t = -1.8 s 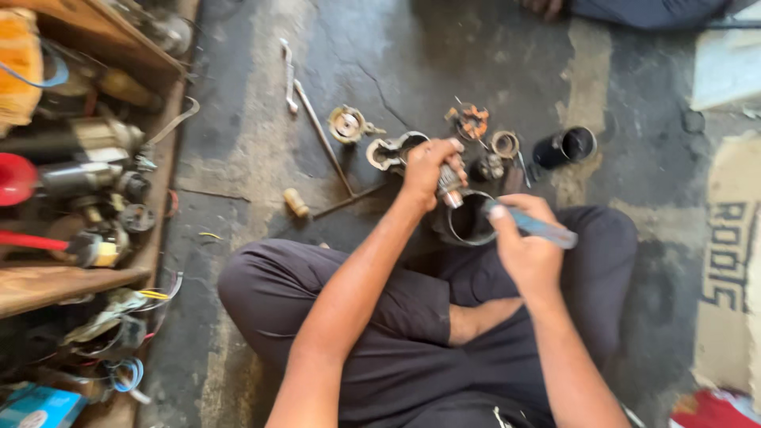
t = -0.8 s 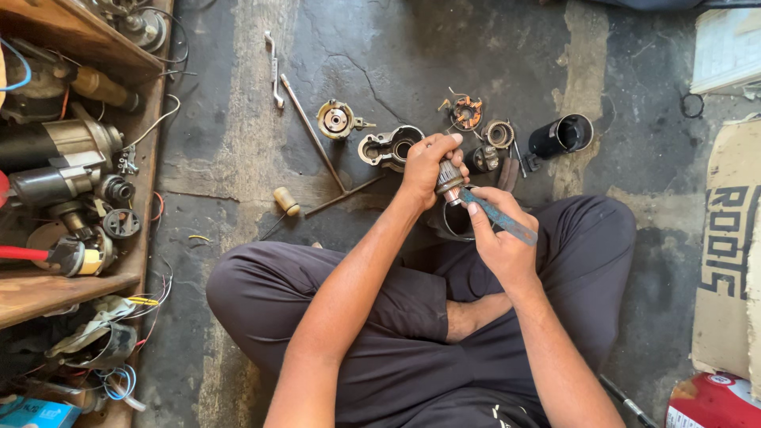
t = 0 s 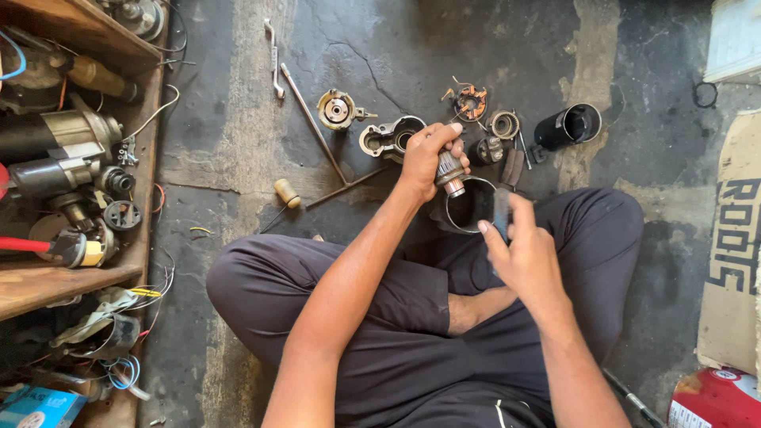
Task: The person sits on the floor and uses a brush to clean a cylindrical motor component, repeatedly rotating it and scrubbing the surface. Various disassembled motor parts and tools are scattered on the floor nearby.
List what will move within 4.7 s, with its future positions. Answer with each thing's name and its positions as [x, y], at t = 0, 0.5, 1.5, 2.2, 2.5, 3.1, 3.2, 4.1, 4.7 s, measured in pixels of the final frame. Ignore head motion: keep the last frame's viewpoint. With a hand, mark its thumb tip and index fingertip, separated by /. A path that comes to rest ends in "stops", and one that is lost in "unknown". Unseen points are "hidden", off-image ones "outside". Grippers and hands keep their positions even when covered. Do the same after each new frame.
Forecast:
flat blue hacksaw blade: [501, 214] [471, 203] [471, 216] [528, 200] [510, 201] [498, 197] stops
right hand: [485, 227]/[503, 199] [463, 211]/[472, 175] [467, 226]/[462, 196] [523, 192]/[549, 188] [503, 193]/[523, 200] [478, 190]/[484, 179] [478, 191]/[483, 181] [478, 193]/[480, 184] [473, 188]/[481, 178]

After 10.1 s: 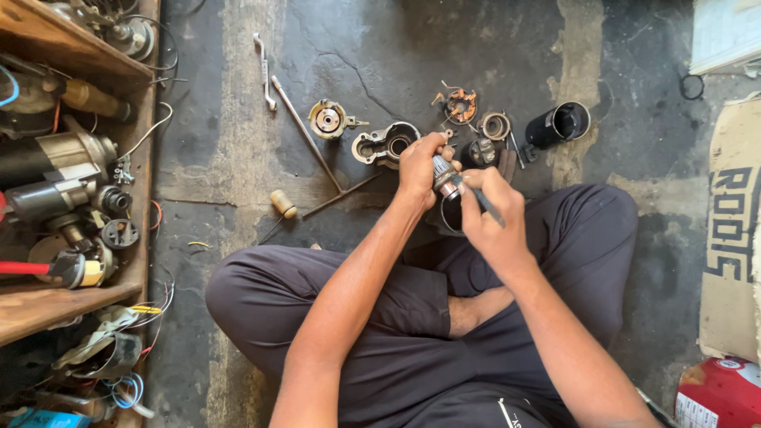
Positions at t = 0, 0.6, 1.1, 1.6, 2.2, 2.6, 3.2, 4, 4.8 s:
flat blue hacksaw blade: [483, 202] [490, 195] [490, 212] [508, 214] [495, 213] [501, 215] [499, 215] [500, 202] [493, 200]
left hand: [442, 135]/[438, 146] [445, 134]/[442, 147] [443, 132]/[438, 148] [450, 138]/[439, 154] [459, 135]/[448, 150] [458, 141]/[443, 152] stops
right hand: [464, 187]/[468, 183] [468, 185]/[477, 179] [475, 215]/[479, 204] [480, 202]/[486, 191] [470, 198]/[477, 190] [473, 201]/[482, 192] [472, 200]/[479, 192] [472, 193]/[477, 189] [464, 186]/[469, 183]

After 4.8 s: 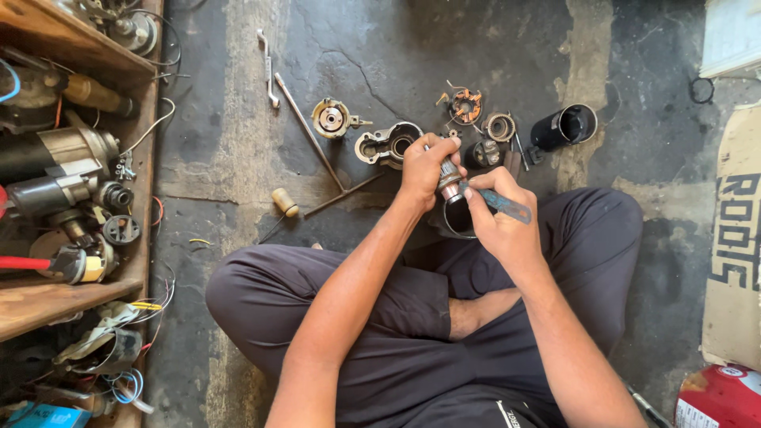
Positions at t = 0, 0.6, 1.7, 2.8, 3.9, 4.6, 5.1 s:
flat blue hacksaw blade: [497, 202] [494, 202] [494, 205] [490, 218] [495, 204] [489, 215] [494, 217]

